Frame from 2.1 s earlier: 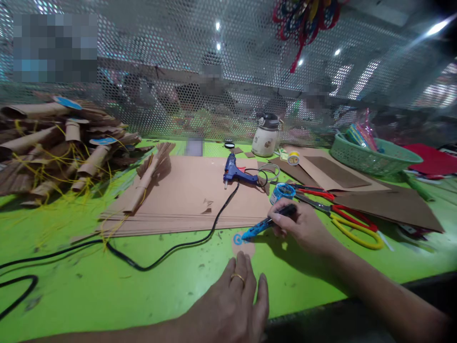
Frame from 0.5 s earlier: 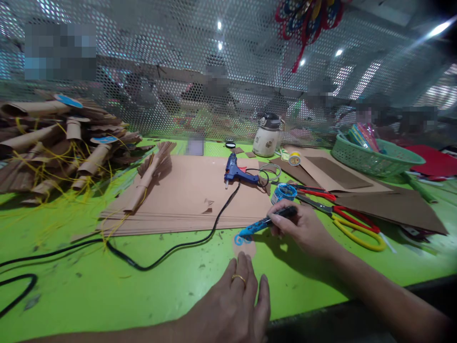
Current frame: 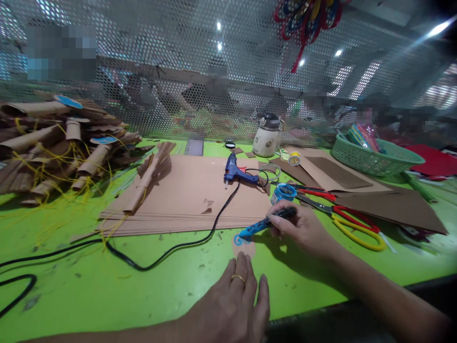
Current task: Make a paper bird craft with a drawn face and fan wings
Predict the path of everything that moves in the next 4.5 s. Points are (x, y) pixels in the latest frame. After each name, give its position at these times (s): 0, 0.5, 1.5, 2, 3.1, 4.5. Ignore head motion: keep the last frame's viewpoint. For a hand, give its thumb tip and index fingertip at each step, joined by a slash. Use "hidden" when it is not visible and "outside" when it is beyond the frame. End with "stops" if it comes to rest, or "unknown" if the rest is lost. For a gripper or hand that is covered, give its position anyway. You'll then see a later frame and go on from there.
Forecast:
left hand: (271, 326)/(265, 281) (272, 324)/(265, 279) (271, 322)/(266, 278) (272, 325)/(265, 282) (266, 321)/(266, 280) (260, 316)/(265, 280)
right hand: (268, 217)/(270, 221) (267, 219)/(268, 222) (267, 216)/(268, 220) (275, 209)/(276, 213) (271, 214)/(274, 218) (270, 216)/(273, 218)

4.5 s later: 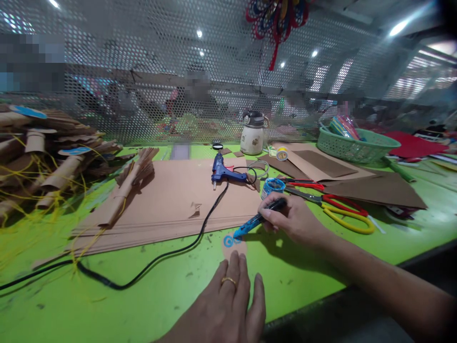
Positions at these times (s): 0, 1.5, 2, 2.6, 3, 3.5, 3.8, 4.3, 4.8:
black marker with blue paint-covered tip: (258, 218) (272, 205) (293, 177) (310, 169) (262, 218) (257, 219) stops
left hand: (257, 321)/(259, 281) (249, 303)/(258, 281) (247, 298)/(256, 277) (265, 331)/(259, 279) (267, 331)/(260, 279) (268, 334)/(261, 280) (266, 334)/(261, 278) (268, 334)/(260, 279) (267, 329)/(260, 278)
right hand: (258, 212)/(262, 215) (277, 193)/(279, 198) (300, 168)/(299, 172) (319, 160)/(320, 165) (265, 207)/(268, 211) (259, 210)/(262, 213) stops

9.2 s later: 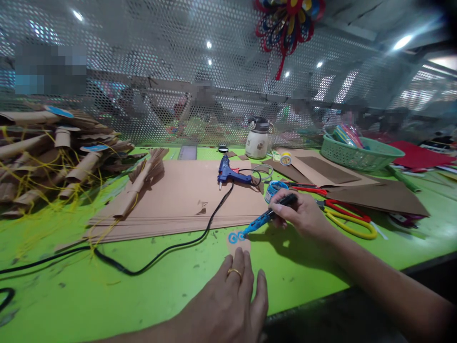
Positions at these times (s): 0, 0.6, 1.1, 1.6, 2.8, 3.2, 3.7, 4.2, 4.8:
black marker with blue paint-covered tip: (268, 215) (264, 220) (263, 219) (282, 198) (304, 177) (270, 215) (262, 217) (266, 219) (267, 219)
right hand: (269, 207)/(272, 212) (265, 213)/(268, 217) (265, 213)/(267, 216) (287, 189)/(289, 192) (314, 166)/(316, 171) (272, 206)/(273, 208) (264, 210)/(267, 214) (267, 210)/(270, 214) (268, 210)/(271, 213)

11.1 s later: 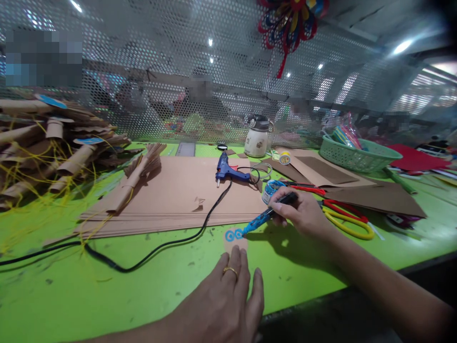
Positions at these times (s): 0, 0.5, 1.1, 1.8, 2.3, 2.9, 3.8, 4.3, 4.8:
black marker with blue paint-covered tip: (268, 214) (266, 217) (264, 218) (263, 217) (266, 216) (266, 211) (272, 203) (290, 185) (266, 203)
right hand: (270, 205)/(272, 208) (265, 208)/(269, 212) (263, 208)/(269, 213) (263, 204)/(270, 212) (265, 203)/(272, 210) (266, 198)/(270, 206) (275, 185)/(279, 197) (299, 171)/(299, 179) (272, 190)/(270, 195)

